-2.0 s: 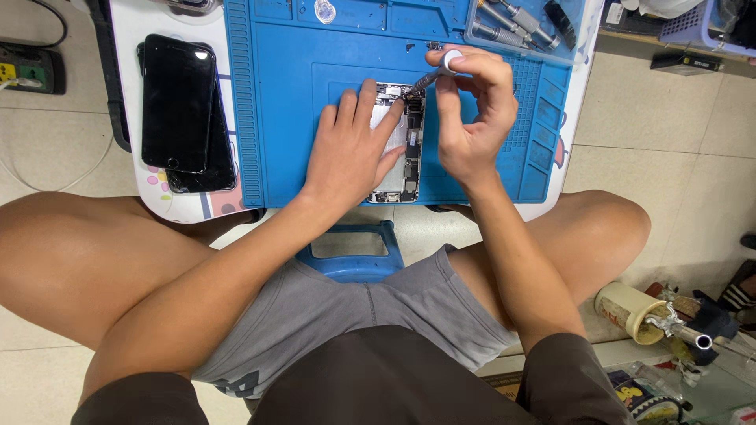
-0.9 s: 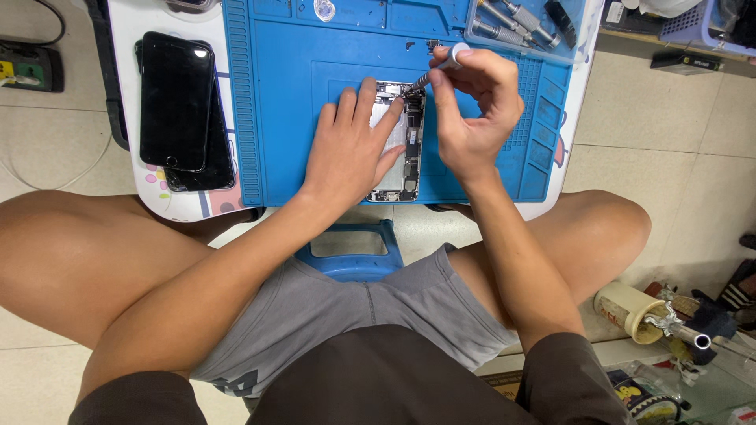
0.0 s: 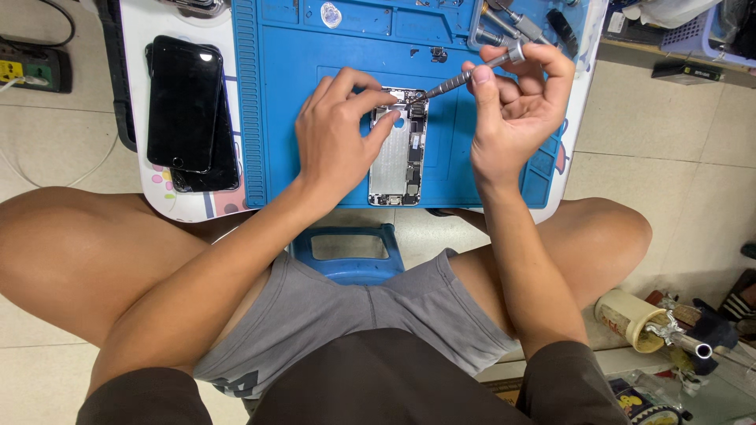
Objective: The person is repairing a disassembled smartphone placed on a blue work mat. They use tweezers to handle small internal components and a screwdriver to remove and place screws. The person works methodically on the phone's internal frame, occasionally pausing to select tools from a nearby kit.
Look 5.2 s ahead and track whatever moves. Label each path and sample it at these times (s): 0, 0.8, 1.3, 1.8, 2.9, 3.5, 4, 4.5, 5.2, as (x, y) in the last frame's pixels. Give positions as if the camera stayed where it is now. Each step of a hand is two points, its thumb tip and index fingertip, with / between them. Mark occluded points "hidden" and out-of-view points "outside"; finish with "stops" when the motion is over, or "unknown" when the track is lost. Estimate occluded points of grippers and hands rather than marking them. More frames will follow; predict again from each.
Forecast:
slim silver screwdriver: (465, 77) (595, 21) outside (565, 11) (534, 26) stops
curved metal tweezers: hidden (503, 127) (503, 127) (503, 127) (494, 128) (498, 89) (493, 96) (533, 137) (497, 160)
left hand: (398, 110)/(393, 101) (390, 110)/(391, 114) (394, 113)/(391, 116) (392, 103)/(391, 105) (404, 99)/(404, 98) (405, 98)/(410, 96) (414, 102)/(420, 100) (422, 114)/(425, 109) (422, 117)/(424, 113)
right hand: (482, 67)/(524, 53) (614, 13)/(660, 2) outside/(622, 1) (572, 17)/(594, 9) (502, 120)/(492, 121) (502, 100)/(492, 72) (474, 92)/(472, 87) (478, 121)/(482, 121) (450, 137)/(450, 137)

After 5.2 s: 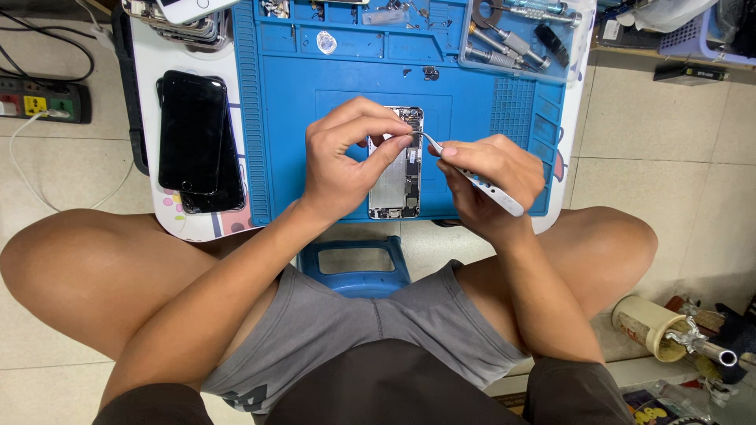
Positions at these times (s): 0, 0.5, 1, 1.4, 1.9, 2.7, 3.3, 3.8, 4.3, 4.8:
curved metal tweezers: (472, 176) (466, 173) (463, 180) (460, 181) (463, 152) (457, 97) (451, 90) (452, 90) (448, 99) (492, 144)
left hand: (411, 135)/(412, 132) (407, 131)/(410, 131) (408, 132)/(410, 131) (407, 133)/(410, 132) (413, 139)/(416, 128) (412, 128)/(402, 92) stops
right hand: (438, 153)/(438, 153) (438, 151)/(440, 154) (436, 153)/(436, 153) (434, 156)/(435, 156) (444, 136)/(442, 133) (433, 94)/(427, 91) (432, 95)/(425, 94) (432, 92)/(425, 91) (430, 91)/(423, 91) (469, 102)/(462, 97)

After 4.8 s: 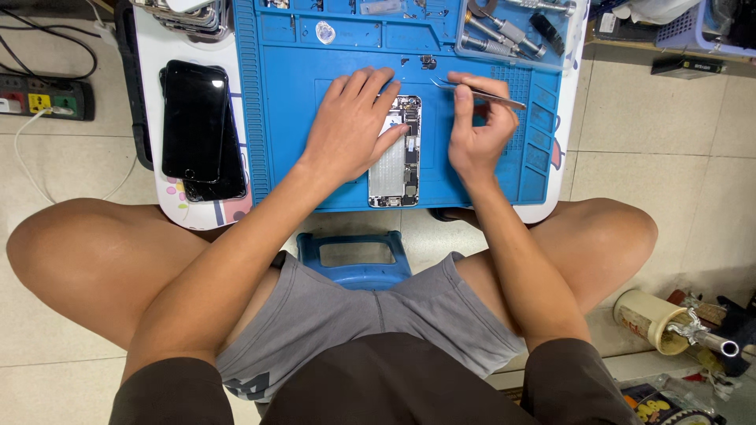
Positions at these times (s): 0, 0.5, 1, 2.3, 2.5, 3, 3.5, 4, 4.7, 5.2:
curved metal tweezers: (480, 93) (482, 113) (462, 86) stops
thick gray screwdriver: hidden hidden hidden (545, 23) (494, 74) (464, 73) (432, 84) (418, 87) (397, 95) (399, 94)
left hand: (409, 127)/(397, 82) (381, 160)/(383, 128) (387, 165)/(388, 130) (403, 175)/(397, 130) stops
right hand: (465, 86)/(458, 81) (489, 111)/(475, 99) (508, 92)/(494, 76) (560, 18)/(563, 16) (504, 67)/(506, 63) (449, 86)/(467, 25) (418, 91)/(458, 49) (407, 96)/(438, 56) (404, 92)/(404, 73) (408, 80)/(412, 65)

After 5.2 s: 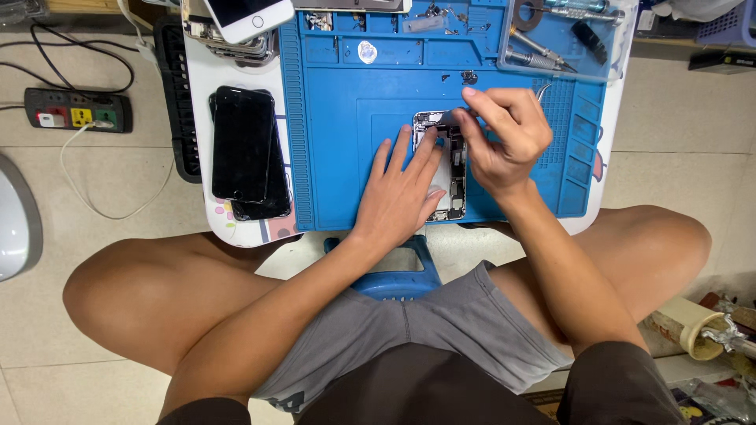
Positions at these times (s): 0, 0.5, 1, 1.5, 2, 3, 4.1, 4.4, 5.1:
thick gray screwdriver: (449, 118) (444, 120) (458, 114) (457, 114) (461, 126) (462, 116) (471, 106) (471, 107) (493, 99)
right hand: (458, 104)/(463, 90) (452, 106)/(451, 90) (470, 106)/(462, 83) (471, 104)/(449, 93) (461, 112)/(451, 101) (446, 119)/(466, 101) (454, 119)/(485, 82) (453, 119)/(485, 79) (468, 109)/(514, 66)

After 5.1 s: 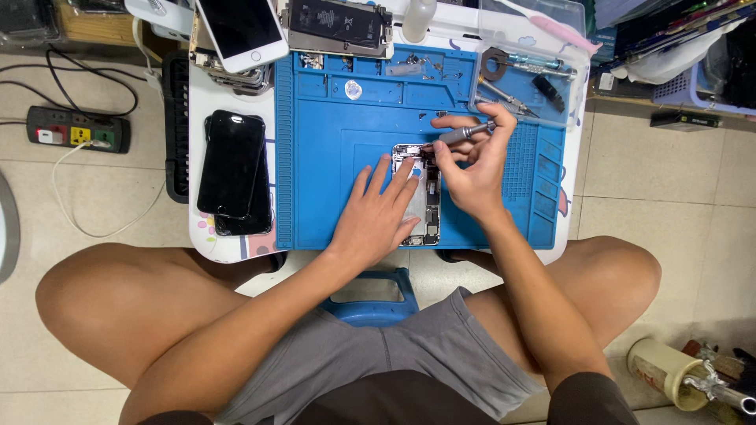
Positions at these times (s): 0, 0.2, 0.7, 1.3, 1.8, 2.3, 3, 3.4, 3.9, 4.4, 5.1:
curved metal tweezers: (499, 155) (499, 155) (499, 155) (499, 155) (494, 175) (496, 165) (504, 147) (455, 159) (451, 157) stops
thick gray screwdriver: (461, 135) (482, 129) (524, 87) (522, 96) stops
right hand: (440, 143)/(478, 108) (458, 127)/(494, 110) (525, 93)/(528, 81) (509, 133)/(511, 136) (501, 169)/(488, 171) (492, 173)/(482, 164) (485, 148)/(491, 155) (435, 153)/(432, 155) (431, 151)/(429, 153) stops

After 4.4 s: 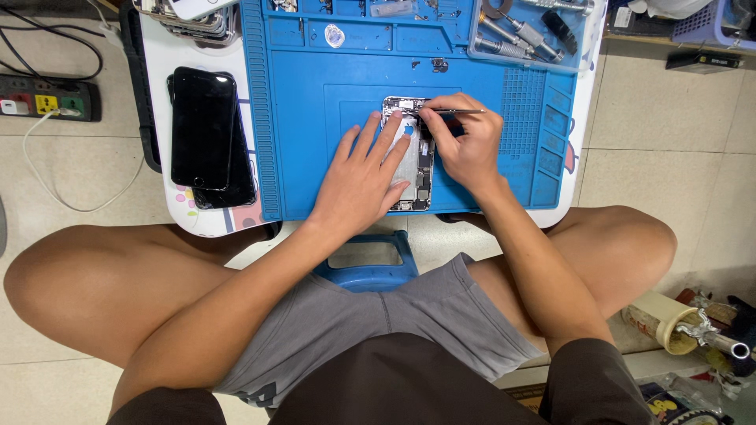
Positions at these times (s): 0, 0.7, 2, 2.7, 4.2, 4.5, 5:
curved metal tweezers: (446, 111) (444, 108) (450, 111) (455, 136) (435, 93) (427, 93) (427, 92)
left hand: (408, 183)/(407, 139) (409, 182)/(408, 138) (385, 129)/(392, 127) (384, 115)/(387, 112) (393, 159)/(385, 124) (395, 160)/(386, 132) (401, 161)/(390, 138)
right hand: (425, 105)/(423, 107) (424, 101)/(422, 106) (418, 111)/(414, 119) (423, 124)/(422, 124) (415, 83)/(410, 85) (408, 83)/(405, 85) (408, 82)/(404, 87)

